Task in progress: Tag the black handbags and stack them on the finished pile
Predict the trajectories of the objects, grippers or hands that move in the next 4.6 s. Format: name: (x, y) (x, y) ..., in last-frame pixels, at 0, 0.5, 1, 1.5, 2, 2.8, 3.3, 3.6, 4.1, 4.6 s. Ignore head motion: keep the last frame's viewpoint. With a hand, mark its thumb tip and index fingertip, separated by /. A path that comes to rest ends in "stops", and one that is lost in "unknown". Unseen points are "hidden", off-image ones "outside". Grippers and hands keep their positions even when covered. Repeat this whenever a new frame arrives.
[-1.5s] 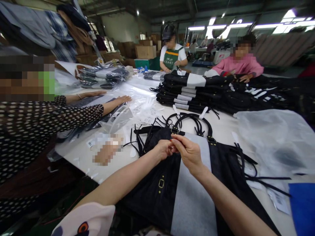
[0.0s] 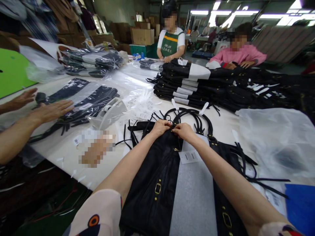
grey paper hang tag with string: (188, 157) (190, 154) (186, 149) (182, 149) (179, 149) (179, 146) (177, 147) stops
left hand: (169, 129)/(173, 127) (160, 128)/(164, 129) (160, 126)/(162, 128) (175, 130)/(174, 131) (176, 139)/(176, 137) (172, 132)/(173, 132) (173, 133)/(173, 134) (173, 134)/(173, 134) (172, 135)/(173, 136) (170, 135)/(172, 137)
right hand: (174, 129)/(174, 131) (182, 154)/(177, 146) (182, 140)/(177, 136) (181, 138)/(181, 140) (179, 136)/(178, 138) (178, 133)/(178, 133) (177, 133)/(178, 134) (176, 133)/(177, 133) (175, 134)/(176, 135) (174, 136)/(174, 137)

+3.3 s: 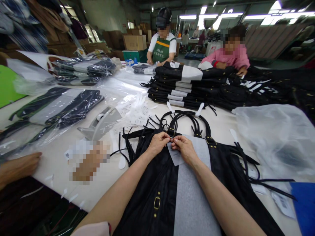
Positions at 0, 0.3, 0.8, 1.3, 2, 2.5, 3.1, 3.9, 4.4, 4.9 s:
white hang tag in glossy sleeve: hidden hidden hidden hidden hidden hidden hidden (294, 206) (294, 206) (307, 217)
left hand: (170, 138)/(170, 139) (170, 140)/(170, 140) (169, 141)/(170, 142) (167, 141)/(169, 143) (167, 142)/(169, 143) (167, 143)/(170, 144) (168, 142)/(169, 142) (170, 150)/(171, 138) stops
right hand: (173, 139)/(174, 139) (173, 139)/(174, 139) (172, 140)/(173, 141) (171, 142)/(171, 143) (171, 142)/(171, 143) (171, 142)/(171, 144) (170, 152)/(177, 144) (159, 163)/(158, 164) (280, 199)/(287, 200) outside/(301, 210)

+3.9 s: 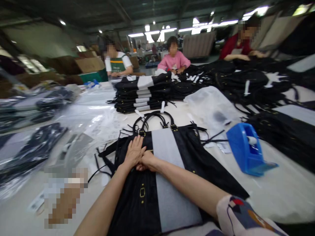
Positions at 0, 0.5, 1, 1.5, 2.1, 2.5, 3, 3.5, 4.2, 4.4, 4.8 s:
white hang tag in glossy sleeve: (222, 146) (222, 146) (228, 149) (214, 142) (181, 145) (169, 160) hidden hidden hidden (148, 144) (146, 144)
left hand: (145, 148)/(144, 138) (147, 149)/(144, 137) (146, 148)/(142, 138) (151, 142)/(150, 135) (159, 141)/(159, 143) (153, 146)/(154, 149) (136, 135)/(139, 134) (139, 134)/(141, 131) (139, 134)/(140, 134) (136, 132)/(137, 133) (132, 132)/(132, 133)
right hand: (136, 161)/(135, 162) (220, 146)/(225, 145) (236, 150)/(231, 147) (212, 142)/(209, 141) (184, 144)/(183, 144) (153, 149)/(150, 141) (147, 131)/(149, 136) (144, 132)/(148, 133) (143, 132)/(146, 134) (143, 132)/(145, 134) (136, 132)/(136, 131)

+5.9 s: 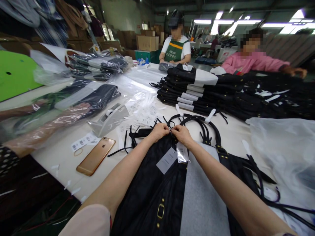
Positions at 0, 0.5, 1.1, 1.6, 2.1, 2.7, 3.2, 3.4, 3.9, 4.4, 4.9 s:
white hang tag in glossy sleeve: (183, 152) (182, 152) (182, 151) (178, 142) (182, 144) (174, 146) (175, 145) (174, 143) (172, 143) (171, 141) (167, 164)
left hand: (169, 132)/(170, 132) (168, 132)/(169, 131) (172, 134)/(174, 130) (171, 128)/(171, 125) (170, 139)/(167, 139) (170, 146)/(167, 143) (173, 147)/(169, 143) (172, 155)/(170, 150) (177, 154)/(176, 149) (176, 144)/(175, 143) (146, 196)/(148, 183)
right hand: (172, 130)/(171, 131) (174, 133)/(171, 132) (172, 128)/(172, 131) (177, 147)/(182, 140) (180, 142)/(184, 142) (174, 147)/(173, 145) (175, 146)/(176, 143) (171, 145)/(176, 142) (172, 141)/(176, 143) (176, 140)/(172, 141) (206, 159)/(203, 158)

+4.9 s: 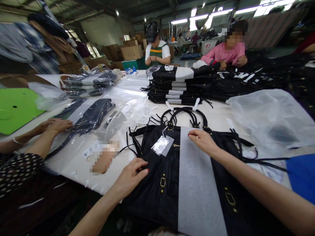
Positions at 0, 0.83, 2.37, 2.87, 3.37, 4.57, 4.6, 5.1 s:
black handbag with white paper band: (196, 173) (194, 170) (185, 61) (184, 74) stops
grey paper hang tag with string: (167, 146) (169, 143) (174, 42) hidden hidden hidden hidden hidden
white hang tag in glossy sleeve: (159, 146) (163, 144) (168, 45) (167, 66) stops
black handbag with white paper band: hidden hidden (183, 143) (187, 172) (200, 193) (194, 179) stops
left hand: (147, 169)/(148, 163) (138, 172)/(137, 173) (150, 52)/(146, 54) (146, 161)/(139, 153) (149, 176)/(144, 167) (166, 130)/(168, 123) (166, 129)/(167, 124) (157, 135)/(158, 137)
right hand: (190, 136)/(188, 136) (299, 205)/(289, 207) (247, 35)/(242, 44) (233, 175)/(237, 165) (252, 194)/(258, 186) (181, 176)/(179, 160) stops

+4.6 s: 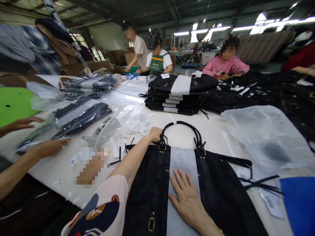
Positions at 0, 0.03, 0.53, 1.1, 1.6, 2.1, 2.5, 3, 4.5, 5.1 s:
grey paper hang tag with string: hidden hidden hidden hidden hidden (147, 135) (143, 122) (167, 136) (176, 164) hidden
left hand: (160, 139)/(163, 132) (160, 139)/(162, 134) (149, 146)/(151, 147) (164, 145)/(161, 144) (156, 139)/(153, 135) (151, 135)/(148, 135) (148, 121)/(145, 123) (172, 140)/(168, 141) (156, 150)/(162, 144) (150, 148)/(154, 150)
right hand: (171, 194)/(170, 175) (171, 194)/(170, 175) (170, 194)/(169, 175) (170, 195)/(169, 176) (171, 192)/(169, 174) (170, 191)/(168, 174) (170, 188)/(169, 173) (163, 162)/(153, 159) (168, 155)/(168, 159) (171, 160)/(170, 158)

